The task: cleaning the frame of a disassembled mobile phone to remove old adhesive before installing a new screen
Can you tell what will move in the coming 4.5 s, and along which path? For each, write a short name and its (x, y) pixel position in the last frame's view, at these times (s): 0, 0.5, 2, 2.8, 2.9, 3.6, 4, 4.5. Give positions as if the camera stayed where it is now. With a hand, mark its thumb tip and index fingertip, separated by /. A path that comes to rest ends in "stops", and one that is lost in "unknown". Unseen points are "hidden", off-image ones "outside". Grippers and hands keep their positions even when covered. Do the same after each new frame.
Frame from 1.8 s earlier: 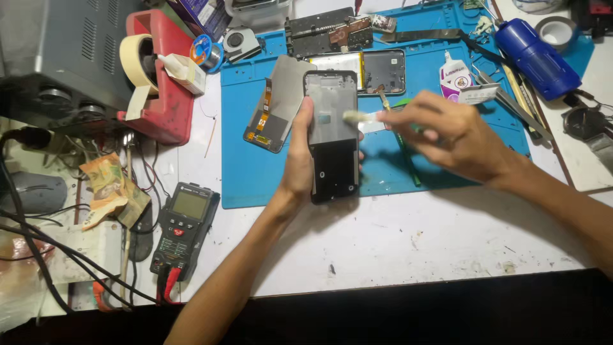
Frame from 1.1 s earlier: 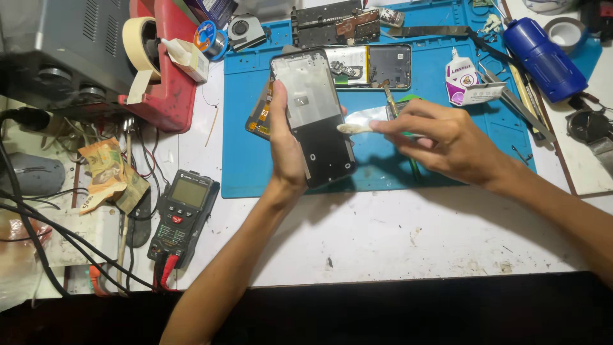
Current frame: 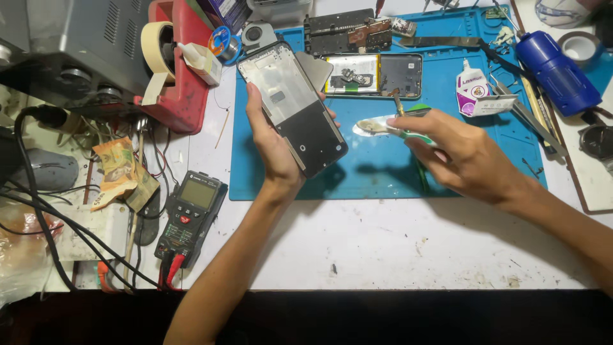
black and silver phone frame: (292, 110) (289, 112) (279, 116) (279, 119) (277, 119) (290, 120) (319, 130) (341, 139)
white and green toothbrush: (414, 137) (393, 167) (394, 157) (381, 173) (385, 170) (399, 160) (407, 150) (537, 30)
left hand: (249, 88)/(320, 93) (245, 94)/(318, 99) (232, 110)/(309, 97) (234, 121)/(306, 100) (233, 120)/(306, 100) (240, 106)/(316, 101) (278, 107)/(341, 108) (307, 111)/(367, 126)
right hand: (411, 149)/(396, 124) (390, 177)/(364, 157) (392, 171)/(371, 145) (384, 190)/(359, 164) (386, 183)/(361, 161) (402, 168)/(376, 149) (409, 160)/(382, 142) (540, 46)/(529, 3)

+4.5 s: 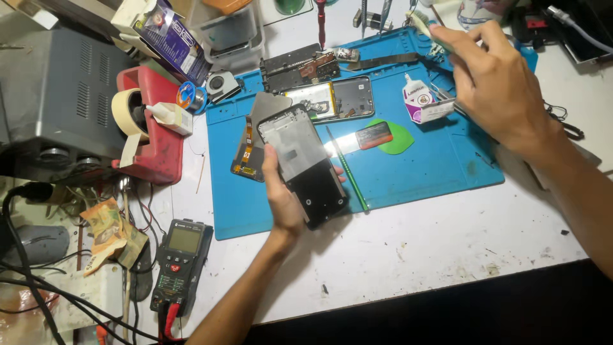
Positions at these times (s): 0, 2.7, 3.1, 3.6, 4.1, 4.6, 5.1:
black and silver phone frame: (304, 168) (291, 150) (287, 152) (283, 157) (287, 155) (287, 155) (301, 167)
white and green toothbrush: (446, 48) (451, 75) stops
green-handled scalpel: (349, 172) (349, 172) (349, 172) (349, 172) (349, 172) (357, 159) (403, 145)
left hand: (267, 149)/(326, 151) (255, 132)/(302, 125) (255, 132)/(303, 131) (246, 136)/(303, 140) (283, 139)/(288, 128) (293, 146)/(285, 131) (296, 147)/(285, 120)

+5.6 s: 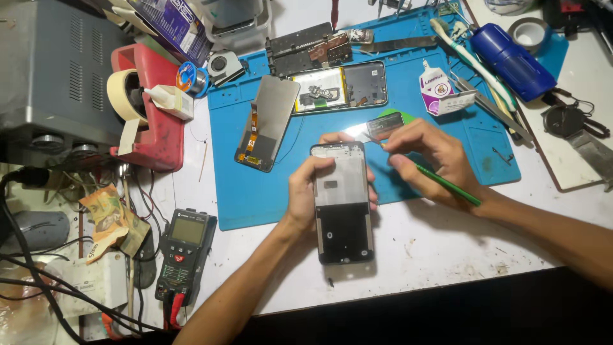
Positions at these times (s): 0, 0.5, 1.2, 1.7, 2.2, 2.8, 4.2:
black and silver phone frame: (342, 203) (339, 203) (359, 229) (357, 227) (336, 196) (334, 190) (333, 190)
left hand: (329, 158)/(348, 138) (307, 146)/(360, 141) (353, 162)/(401, 176) (350, 156)/(398, 194) (321, 142)/(363, 151) (312, 138)/(359, 145) (311, 138)/(356, 145)
right hand: (391, 159)/(386, 144) (386, 164)/(385, 152) (372, 163)/(372, 158) (385, 151)/(391, 152) (391, 163)/(383, 147) (388, 162)/(387, 155) (389, 158)/(388, 152)

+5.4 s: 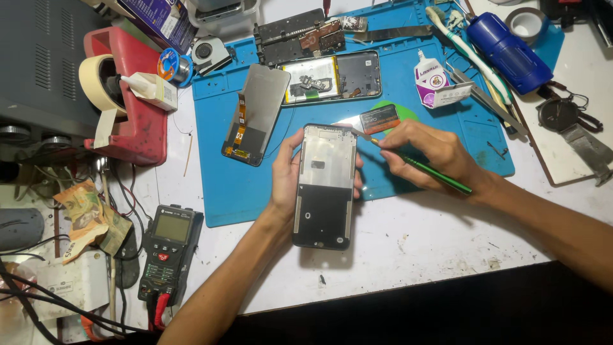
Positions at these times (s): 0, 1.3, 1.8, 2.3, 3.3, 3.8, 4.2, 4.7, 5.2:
black and silver phone frame: (325, 187) (344, 212) (341, 214) (341, 218) (344, 201) (310, 138) (291, 135) stops
green-handled scalpel: (418, 165) (421, 174) (427, 146) (426, 138) (432, 141) (420, 143) (416, 169) (410, 171) (412, 175)
left hand: (306, 128)/(349, 140) (337, 145)/(383, 170) (336, 143)/(389, 184) (334, 140)/(392, 187) (296, 119)/(383, 151) (351, 152)/(345, 138) (339, 139)/(334, 116) (336, 139)/(334, 117) (345, 144)/(343, 122)
right hand: (386, 153)/(384, 149) (383, 163)/(390, 166) (391, 151)/(388, 149) (398, 153)/(391, 145) (387, 152)/(409, 148) (383, 144)/(384, 138) (380, 160)/(374, 146) (377, 162)/(375, 154) (379, 164)/(379, 165)

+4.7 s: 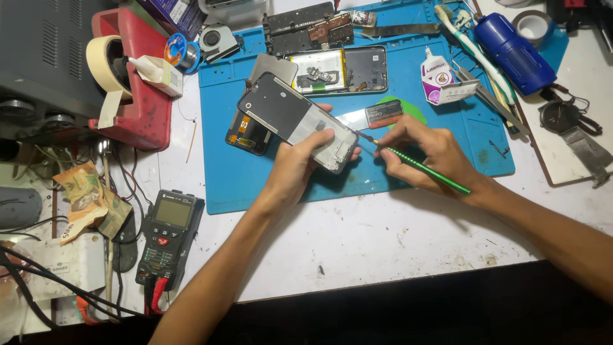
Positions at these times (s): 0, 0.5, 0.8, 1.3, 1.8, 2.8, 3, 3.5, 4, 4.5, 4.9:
black and silver phone frame: (298, 123) (302, 124) (305, 126) (311, 127) (312, 128) (313, 131) (313, 130) (299, 127) (307, 128) (327, 138) (321, 134)
green-handled scalpel: (415, 164) (416, 167) (418, 169) (414, 165) (412, 169) (418, 174) (411, 166) (415, 170) (407, 171) (411, 169) (422, 177)
left hand: (344, 127)/(342, 106) (352, 133)/(350, 111) (357, 138)/(356, 115) (363, 140)/(360, 117) (361, 145)/(361, 125) (357, 146)/(354, 125) (355, 142)/(352, 127) (339, 134)/(339, 111) (349, 138)/(346, 122) (368, 152)/(366, 140) (370, 146)/(368, 137)
right hand: (382, 154)/(381, 145) (384, 155)/(384, 156) (385, 156)/(388, 159) (381, 153)/(383, 155) (376, 154)/(380, 155) (377, 160)/(387, 158) (378, 152)/(378, 154) (380, 154)/(384, 155) (371, 152)/(375, 153) (375, 149)/(381, 152) (382, 154)/(391, 157)

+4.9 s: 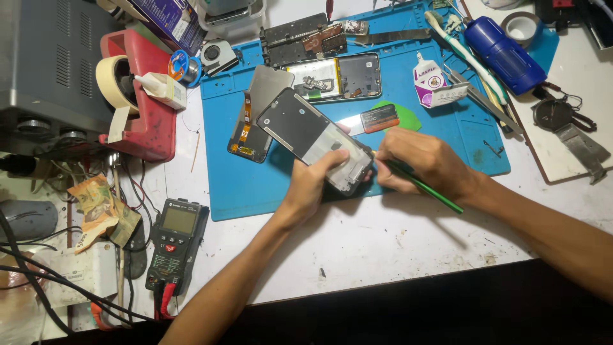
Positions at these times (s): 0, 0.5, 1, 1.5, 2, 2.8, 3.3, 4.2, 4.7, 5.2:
black and silver phone frame: (314, 141) (334, 149) (342, 154) (304, 135) (325, 162) (297, 138) (302, 135) (309, 141) stops
green-handled scalpel: (414, 179) (406, 166) (407, 163) (424, 168) (443, 148) (402, 172) (409, 164) stops
left hand: (361, 151)/(359, 143) (368, 169)/(366, 167) (367, 177)/(367, 179) (340, 147)/(341, 118) (348, 188)/(375, 165) (319, 118)/(321, 116) (333, 132)/(326, 123) (341, 134)/(332, 121) (343, 134)/(335, 121) (336, 128)/(332, 121)
right hand: (375, 158)/(383, 161) (372, 148)/(379, 152) (373, 144)/(377, 145) (388, 145)/(390, 140) (413, 124)/(412, 124) (379, 159)/(378, 153) (379, 152)/(382, 150) (376, 154)/(376, 152) (376, 154)/(379, 153) (378, 153)/(375, 146)

